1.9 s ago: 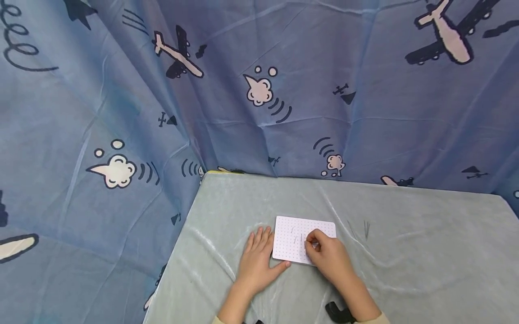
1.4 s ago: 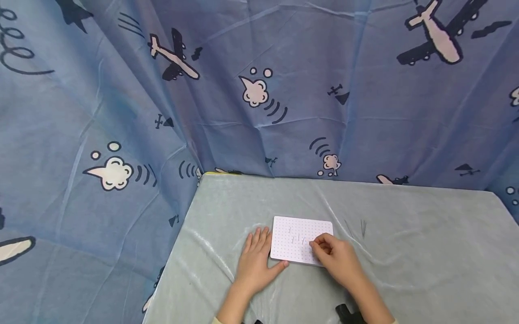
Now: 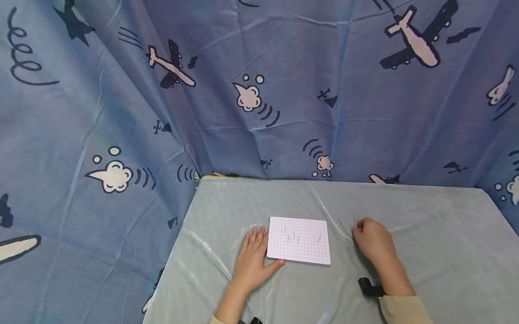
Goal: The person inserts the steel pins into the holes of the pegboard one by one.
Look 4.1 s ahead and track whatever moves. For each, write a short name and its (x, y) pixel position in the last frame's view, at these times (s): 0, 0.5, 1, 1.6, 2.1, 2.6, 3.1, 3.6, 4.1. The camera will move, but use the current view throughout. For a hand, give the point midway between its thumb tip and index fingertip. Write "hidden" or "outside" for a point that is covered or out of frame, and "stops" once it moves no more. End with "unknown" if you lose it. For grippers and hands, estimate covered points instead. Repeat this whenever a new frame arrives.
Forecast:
steel pin: hidden hidden hidden (358, 226) (358, 227) (358, 228) (343, 234) (313, 236) (306, 238)
right hand: (365, 228) (365, 229) (370, 233) (369, 230) (370, 229) (371, 230) (353, 231) (325, 236) (315, 239)

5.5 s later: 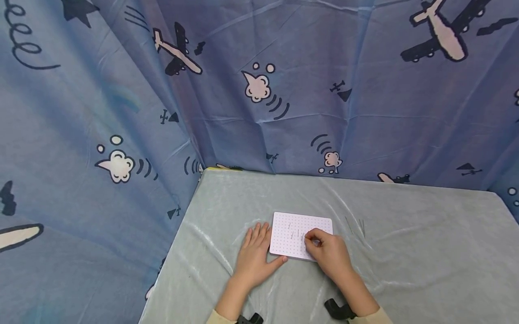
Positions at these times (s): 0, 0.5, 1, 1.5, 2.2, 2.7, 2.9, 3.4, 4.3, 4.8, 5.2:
steel pin: (360, 226) (360, 226) (360, 226) hidden hidden hidden hidden (360, 229) (360, 230) (348, 228) (330, 233)
right hand: (315, 240) (316, 241) (319, 243) (349, 228) (369, 226) (372, 228) (372, 229) (373, 232) (372, 230) (358, 227) (342, 233)

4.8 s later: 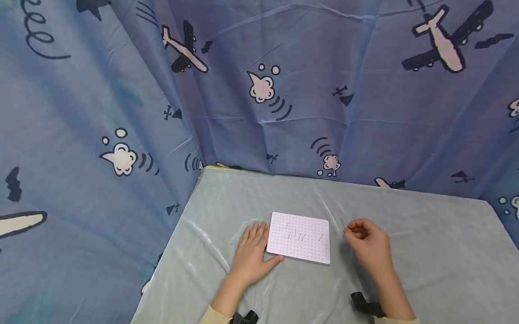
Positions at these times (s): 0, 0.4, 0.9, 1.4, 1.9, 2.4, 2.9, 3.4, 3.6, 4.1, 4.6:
steel pin: (345, 229) (328, 234) (311, 239) (306, 238) stops
right hand: (355, 228) (340, 234) (322, 239) (318, 238) (316, 239) (315, 239) (317, 241) (334, 231) (346, 225) (357, 223) (363, 228)

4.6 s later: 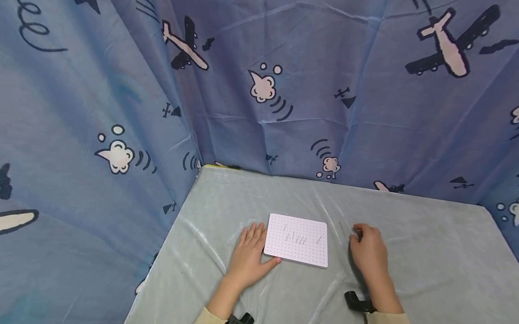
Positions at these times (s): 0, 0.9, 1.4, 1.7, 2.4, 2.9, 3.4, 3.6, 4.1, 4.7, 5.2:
steel pin: hidden (354, 235) (352, 232) (342, 231) (317, 237) (310, 240) stops
right hand: (361, 231) (363, 233) (361, 231) (351, 229) (327, 237) (320, 240) (318, 241) (317, 241) (316, 242) (317, 244) (332, 239)

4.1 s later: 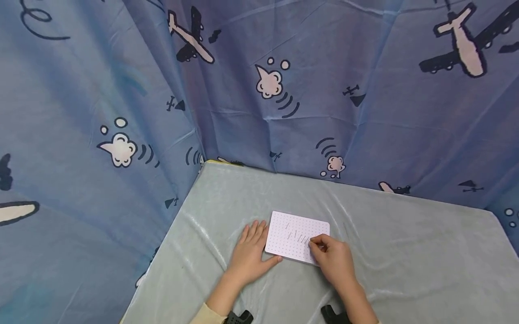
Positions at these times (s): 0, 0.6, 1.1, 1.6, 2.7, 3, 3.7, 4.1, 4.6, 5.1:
steel pin: (344, 228) (344, 228) (344, 228) (344, 228) (345, 233) (346, 234) (350, 231) (341, 239) (321, 242) (315, 243)
right hand: (319, 242) (319, 244) (335, 240) (355, 233) (356, 234) (358, 235) (359, 230) (350, 237) (333, 243) (327, 243)

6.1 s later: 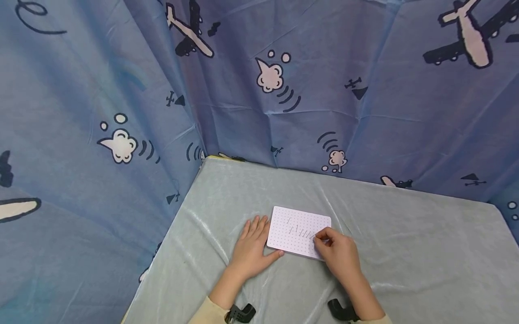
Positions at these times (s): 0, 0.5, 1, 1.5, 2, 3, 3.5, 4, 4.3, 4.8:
steel pin: hidden hidden hidden hidden hidden (349, 230) (350, 236) (341, 238) (338, 236) (324, 238)
right hand: (325, 239) (325, 240) (344, 236) (360, 228) (358, 229) (359, 231) (362, 237) (353, 239) (348, 238) (337, 238)

